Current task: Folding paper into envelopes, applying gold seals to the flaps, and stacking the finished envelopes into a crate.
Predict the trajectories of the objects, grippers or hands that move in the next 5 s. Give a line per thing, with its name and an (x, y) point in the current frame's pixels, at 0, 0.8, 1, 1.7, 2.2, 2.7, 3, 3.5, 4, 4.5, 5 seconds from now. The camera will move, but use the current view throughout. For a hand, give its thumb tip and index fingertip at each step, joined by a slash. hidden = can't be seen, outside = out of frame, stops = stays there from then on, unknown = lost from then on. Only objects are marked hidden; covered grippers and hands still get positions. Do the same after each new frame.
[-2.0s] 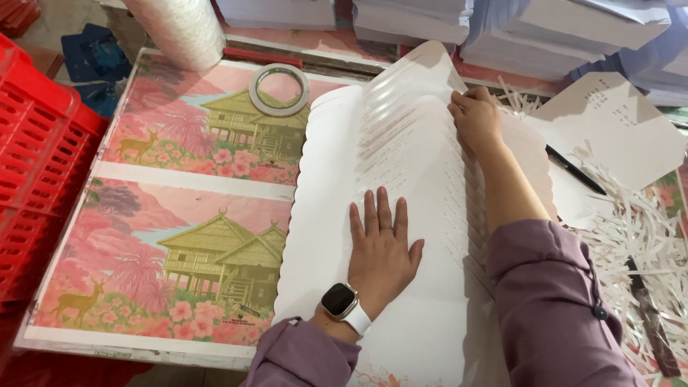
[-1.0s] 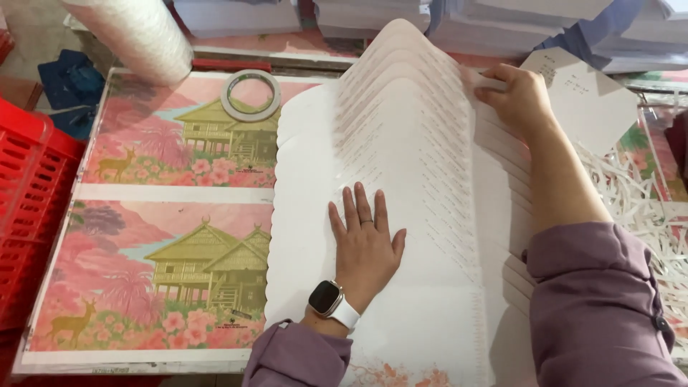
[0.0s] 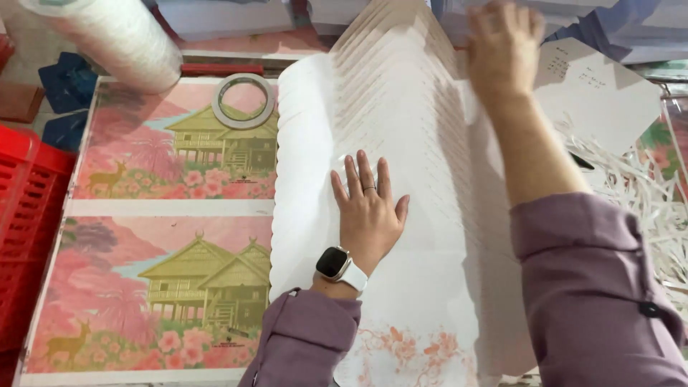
dark-handled craft knife: (645, 279) (645, 279) (645, 279) (645, 279) (645, 279) (645, 279) (645, 279) (645, 279) (647, 271) (649, 263) (656, 248)
left hand: (406, 197)/(382, 158) (405, 200)/(381, 162) (405, 201)/(381, 164) (406, 209)/(380, 172) (406, 210)/(380, 172) (407, 215)/(381, 177) (408, 217)/(382, 180) (409, 219)/(382, 182) (414, 224)/(390, 187) (395, 223)/(407, 227) (422, 293)/(430, 266)
right hand: (474, 49)/(467, 17) (416, 68)/(436, 48) (414, 72)/(433, 56) (417, 67)/(440, 74) (427, 65)/(432, 54) (467, 75)/(483, 46) (412, 152)/(422, 127) (425, 152)/(425, 137) (559, 148)/(550, 140) (642, 280)/(666, 269) (681, 273)/(687, 236)

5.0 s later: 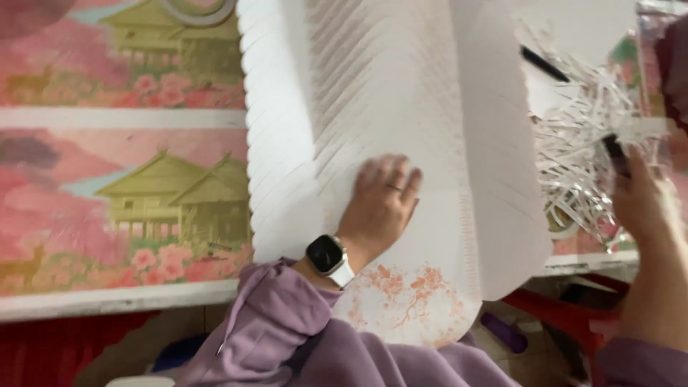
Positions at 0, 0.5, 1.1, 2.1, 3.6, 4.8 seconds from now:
dark-handled craft knife: (617, 156) (480, 129) (358, 74) (350, 55) outside (438, 144)
bunch of white tape backing strips: hidden hidden (341, 104) (364, 67) outside (446, 158)
left hand: (410, 200)/(418, 173) (423, 219)/(428, 185) (417, 223)/(416, 188) (406, 166)/(399, 118) (410, 161)/(404, 110) (406, 147)/(397, 107)
right hand: (633, 179)/(644, 145) (483, 137)/(477, 123) (380, 84)/(367, 66) (383, 64)/(358, 46) outside (435, 175)/(445, 135)

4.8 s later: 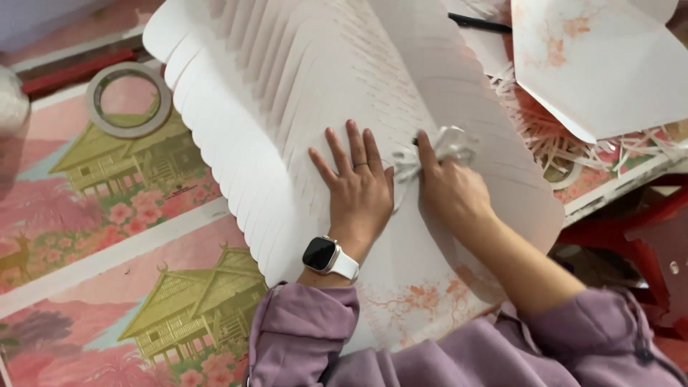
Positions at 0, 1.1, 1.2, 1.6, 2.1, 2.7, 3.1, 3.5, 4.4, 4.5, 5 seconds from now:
dark-handled craft knife: (419, 144) hidden hidden hidden (545, 34) (594, 79) outside outside hidden hidden hidden
bunch of white tape backing strips: (432, 154) (374, 52) (367, 46) outside (437, 24) (556, 67) hidden hidden hidden hidden hidden
left hand: (391, 165)/(366, 130) (391, 167)/(368, 133) (391, 167)/(368, 132) (390, 167)/(369, 125) (393, 168)/(373, 126) (394, 176)/(372, 136) (395, 175)/(380, 138) (396, 187)/(382, 150) (399, 202)/(381, 161) stops
right hand: (428, 174)/(422, 132) (379, 74)/(376, 42) (374, 66)/(371, 35) (356, 6)/outside outside/(535, 6) (566, 99)/(610, 23) outside (398, 1)/outside (349, 5)/outside (350, 1)/outside outside

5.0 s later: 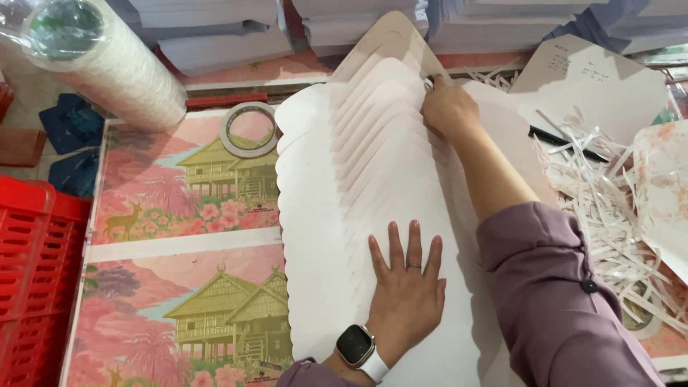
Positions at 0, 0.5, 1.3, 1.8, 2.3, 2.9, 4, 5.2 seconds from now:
dark-handled craft knife: hidden hidden (490, 122) (392, 64) (346, 76) (344, 75) outside outside
red envelope with floral lining and gold seal: (441, 365) (441, 365) (441, 365) (441, 365) (441, 365) (441, 365) (441, 365) (449, 385)
left hand: (444, 281)/(439, 236) (444, 280)/(439, 236) (443, 280)/(438, 237) (444, 281)/(438, 237) (439, 280)/(434, 236) (440, 279)/(435, 237) (450, 288)/(446, 248) (363, 368)/(378, 365)
right hand: (435, 87)/(440, 74) (440, 93)/(445, 69) (474, 53)/(463, 37) (404, 71)/(391, 47) (356, 84)/(345, 63) (355, 75)/(344, 62) outside (542, 334)/(537, 329)

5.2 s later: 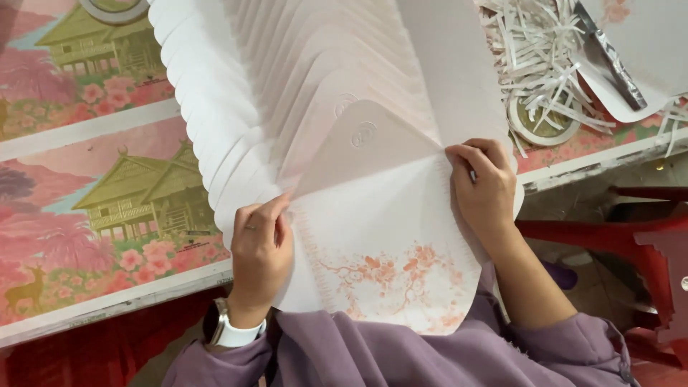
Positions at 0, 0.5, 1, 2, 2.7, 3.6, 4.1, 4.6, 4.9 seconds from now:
red envelope with floral lining and gold seal: (374, 220) (375, 228) (374, 227) (386, 224) (385, 228) (385, 224) (92, 140) (77, 143) (77, 143)
red envelope with floral lining and gold seal: (342, 91) (342, 91) (342, 91) (342, 91) (342, 91) (342, 91) (342, 91) (359, 217) (358, 209)
left hand: (280, 214)/(289, 204) (284, 214)/(290, 216) (287, 211)/(291, 212) (326, 246)/(302, 207) (304, 222)/(307, 191) (301, 269)/(285, 233) outside (272, 201)/(274, 173) (270, 192)/(273, 194)
right hand: (458, 154)/(452, 150) (458, 171)/(447, 166) (461, 197)/(453, 169) (446, 192)/(439, 176) (437, 190)/(428, 151) (420, 230)/(421, 209) (404, 192)/(394, 171) (430, 146)/(426, 136) (438, 138)/(433, 129)

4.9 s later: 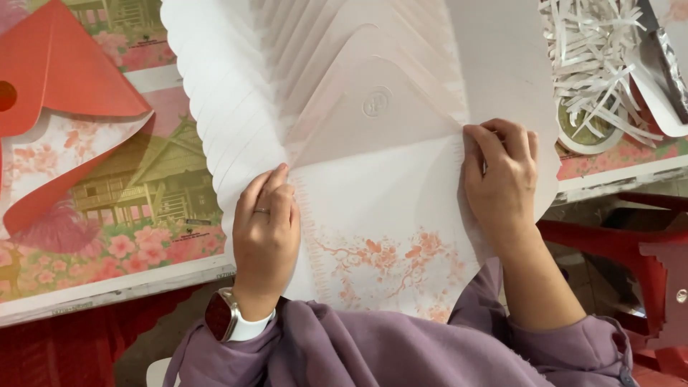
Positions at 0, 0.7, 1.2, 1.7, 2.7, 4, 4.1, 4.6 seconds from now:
red envelope with floral lining and gold seal: (382, 215) (386, 212) (381, 212) (382, 217) (393, 208) (255, 107) (66, 55) outside
left hand: (285, 188)/(288, 193) (296, 193)/(295, 186) (295, 189)/(297, 187) (270, 241)/(273, 207) (313, 214)/(313, 178) (147, 238)/(145, 193) outside (297, 181)/(296, 140)
right hand: (476, 141)/(471, 130) (541, 171)/(545, 160) (472, 174)/(462, 153) (471, 172)/(458, 155) (463, 175)/(454, 140) (514, 194)/(513, 175) (516, 185)/(503, 178) (416, 191)/(401, 176)

